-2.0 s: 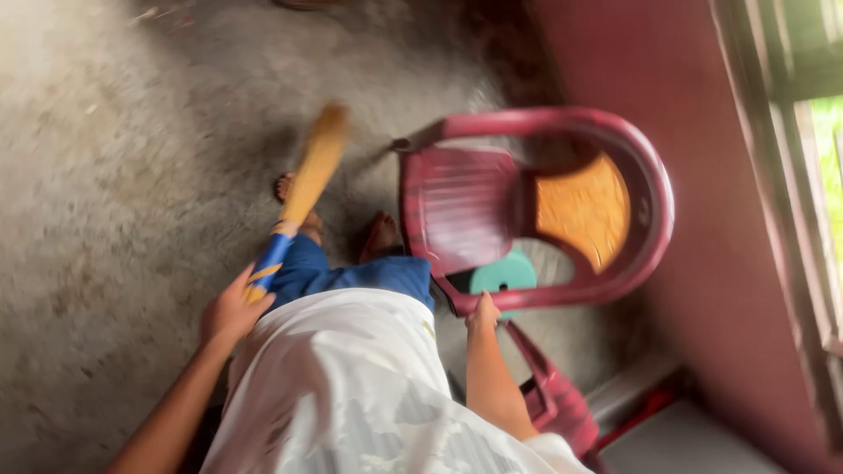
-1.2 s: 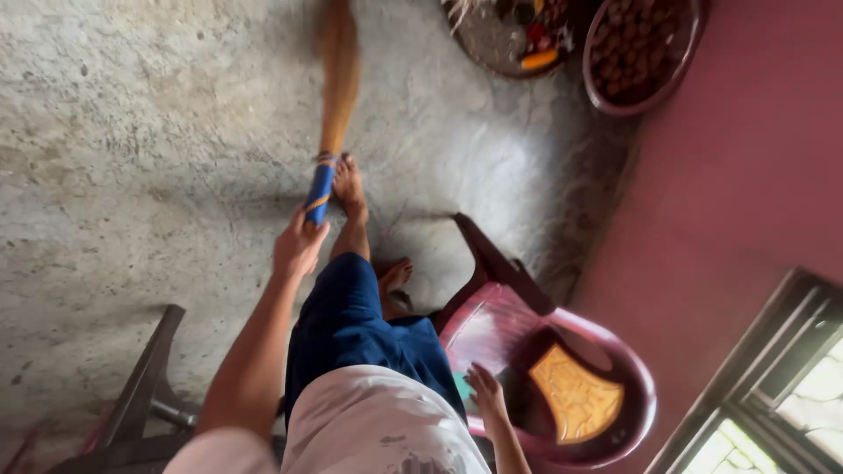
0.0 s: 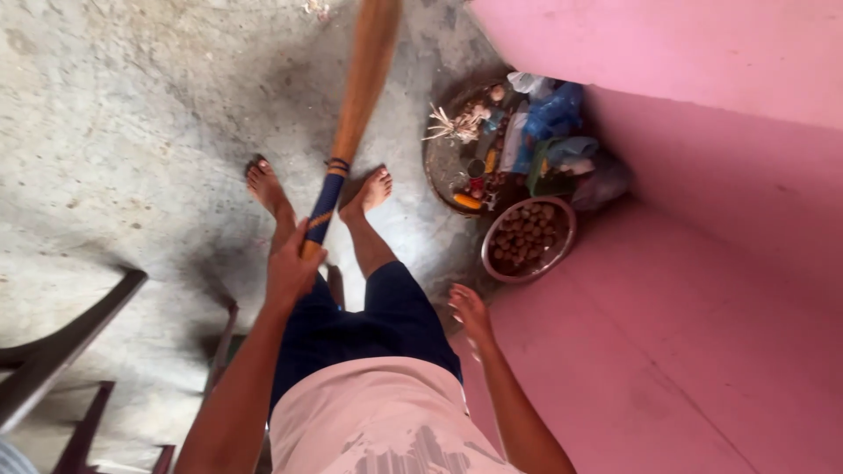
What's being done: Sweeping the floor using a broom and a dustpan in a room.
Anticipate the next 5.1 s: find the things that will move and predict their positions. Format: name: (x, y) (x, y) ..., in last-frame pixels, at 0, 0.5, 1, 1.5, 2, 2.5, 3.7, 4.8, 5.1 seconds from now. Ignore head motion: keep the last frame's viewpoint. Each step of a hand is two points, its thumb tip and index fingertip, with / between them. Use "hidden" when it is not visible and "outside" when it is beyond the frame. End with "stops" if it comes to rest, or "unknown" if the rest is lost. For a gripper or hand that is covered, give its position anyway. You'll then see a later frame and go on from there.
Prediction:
grass broom with blue handle: (352, 129) (460, 6) (343, 95) (247, 76) (173, 153) (74, 119) (306, 141) (47, 238) outside
left hand: (325, 249)/(303, 214) (409, 71)/(412, 61) (338, 212)/(315, 186) (225, 169)/(211, 151) (116, 259)/(105, 224) (68, 219)/(52, 195) (296, 251)/(277, 227) (176, 248)/(172, 244) (111, 203)/(100, 199)
right hand: (456, 295)/(455, 285) (475, 327)/(476, 316) (466, 316)/(467, 307) (439, 312)/(444, 300) (357, 319)/(365, 304) (337, 312)/(346, 295) (479, 281)/(479, 270) (385, 210)/(394, 194) (186, 204)/(204, 174)

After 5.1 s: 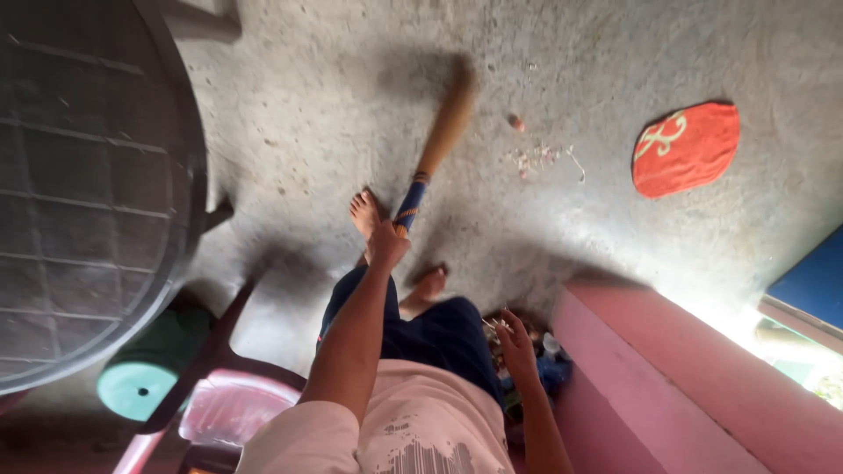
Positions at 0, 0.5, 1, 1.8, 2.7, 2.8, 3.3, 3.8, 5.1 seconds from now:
grass broom with blue handle: (433, 153) (267, 36) outside outside outside outside outside outside outside
left hand: (404, 244)/(391, 229) (317, 134)/(315, 141) (404, 64)/(393, 48) outside outside outside outside outside outside
right hand: (498, 326)/(502, 311) (483, 298)/(479, 299) (566, 112)/(562, 111) outside outside outside outside outside outside

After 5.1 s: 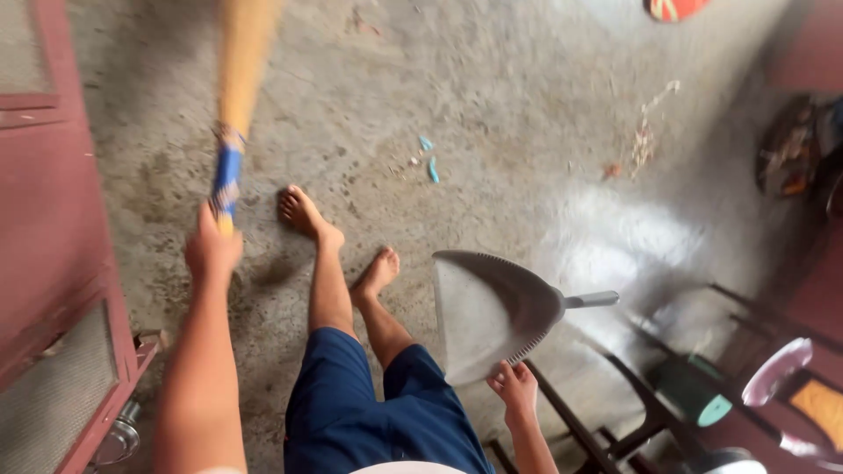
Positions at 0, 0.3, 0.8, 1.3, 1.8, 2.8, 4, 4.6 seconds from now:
grass broom with blue handle: (237, 105) (337, 108) (416, 212) (384, 263) (528, 252) (524, 198) (614, 254) (684, 266)
grey plastic dustpan: (501, 311) (517, 351) (519, 359) (528, 382) (575, 406) (623, 385) (699, 375) (743, 375)
left hand: (239, 231)/(216, 201) (319, 205)/(303, 184) (341, 341)/(334, 302) (397, 382)/(382, 364) (516, 342)/(502, 318) (511, 289)/(501, 273) (614, 340)/(600, 325) (638, 360)/(631, 330)
right hand: (504, 362)/(501, 364) (513, 403)/(510, 408) (515, 408)/(510, 409) (515, 431)/(512, 432) (573, 453)/(568, 455) (625, 426)/(615, 426) (708, 416)/(699, 419) (738, 410)/(729, 413)

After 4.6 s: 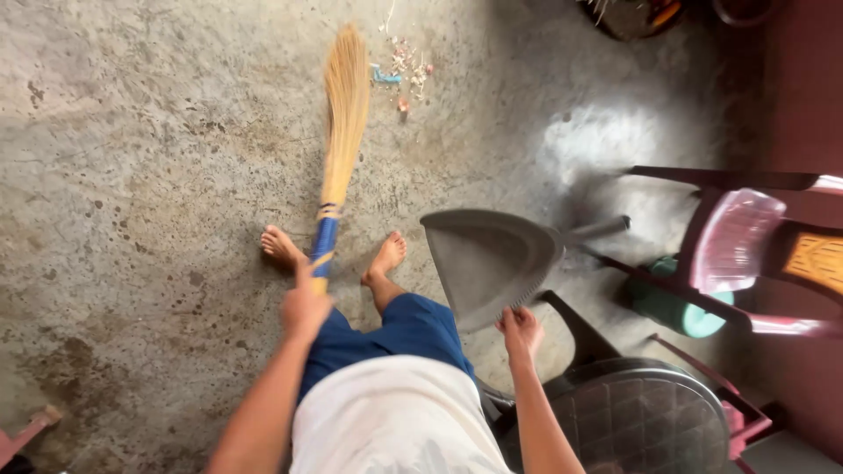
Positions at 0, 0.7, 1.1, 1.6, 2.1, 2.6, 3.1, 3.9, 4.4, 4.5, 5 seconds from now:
grass broom with blue handle: (339, 169) (155, 203) outside outside outside outside outside outside outside outside outside
grey plastic dustpan: (495, 261) (399, 175) (357, 128) outside outside outside outside outside outside outside outside
left hand: (321, 288)/(302, 260) (148, 337)/(137, 305) (67, 267)/(73, 277) outside outside outside outside outside outside outside outside
right hand: (505, 304)/(502, 311) (410, 236)/(408, 245) (369, 184)/(370, 189) (291, 7)/(300, 23) outside outside outside outside outside outside outside

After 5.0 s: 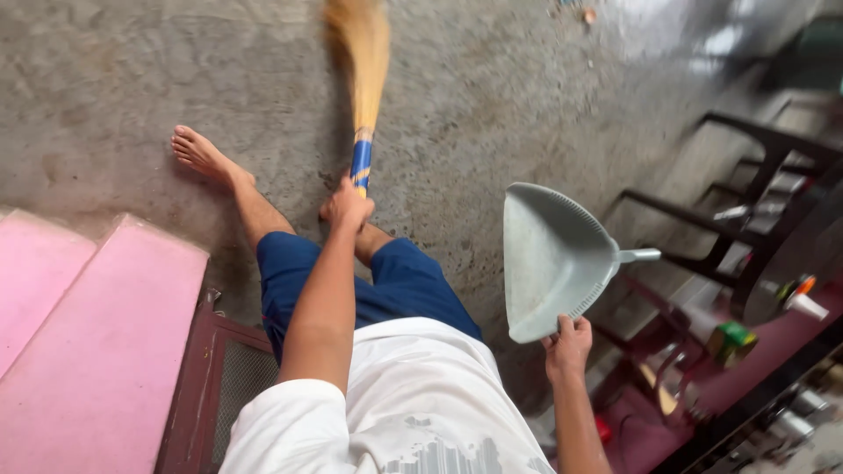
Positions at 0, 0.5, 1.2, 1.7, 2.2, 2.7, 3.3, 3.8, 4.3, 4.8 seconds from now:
grass broom with blue handle: (366, 105) (371, 138) (407, 50) outside outside outside outside outside outside outside
grey plastic dustpan: (558, 259) (533, 278) (522, 272) (486, 196) outside outside outside outside (316, 169) (383, 262)
left hand: (364, 206)/(348, 179) (385, 258)/(363, 229) (353, 179)/(335, 127) (63, 128)/(60, 137) (25, 148)/outside outside outside outside (39, 25)/outside (363, 67)/(363, 47)
right hand: (562, 314)/(566, 312) (534, 324)/(537, 326) (525, 316)/(531, 317) (498, 251)/(497, 247) (435, 87)/(444, 88) outside outside (145, 10)/(169, 21) (310, 228)/(321, 231) (368, 317)/(373, 320)

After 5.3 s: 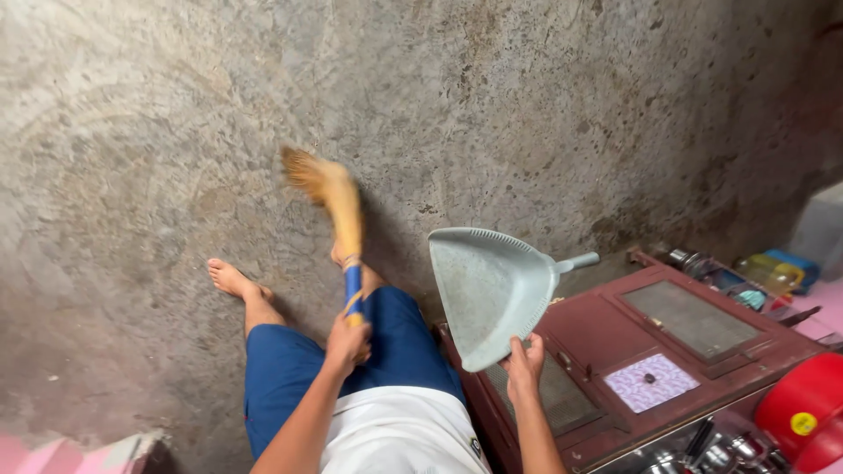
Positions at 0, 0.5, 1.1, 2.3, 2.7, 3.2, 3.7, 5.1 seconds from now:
grass broom with blue handle: (346, 230) (383, 49) (358, 34) outside outside (45, 137) (166, 193) outside
grey plastic dustpan: (493, 290) (511, 289) (528, 266) (585, 108) outside outside (121, 28) outside
left hand: (368, 323)/(358, 311) (361, 169)/(341, 151) (277, 56)/(257, 48) (329, 20)/(301, 18) (387, 136)/(369, 132) (206, 208)/(203, 221) (207, 101)/(206, 106) (194, 156)/(187, 169)
right hand: (514, 336)/(519, 331) (526, 335)/(532, 334) (541, 284)/(545, 289) (602, 150)/(608, 151) (616, 20)/(627, 7) outside (182, 21)/(184, 10) outside

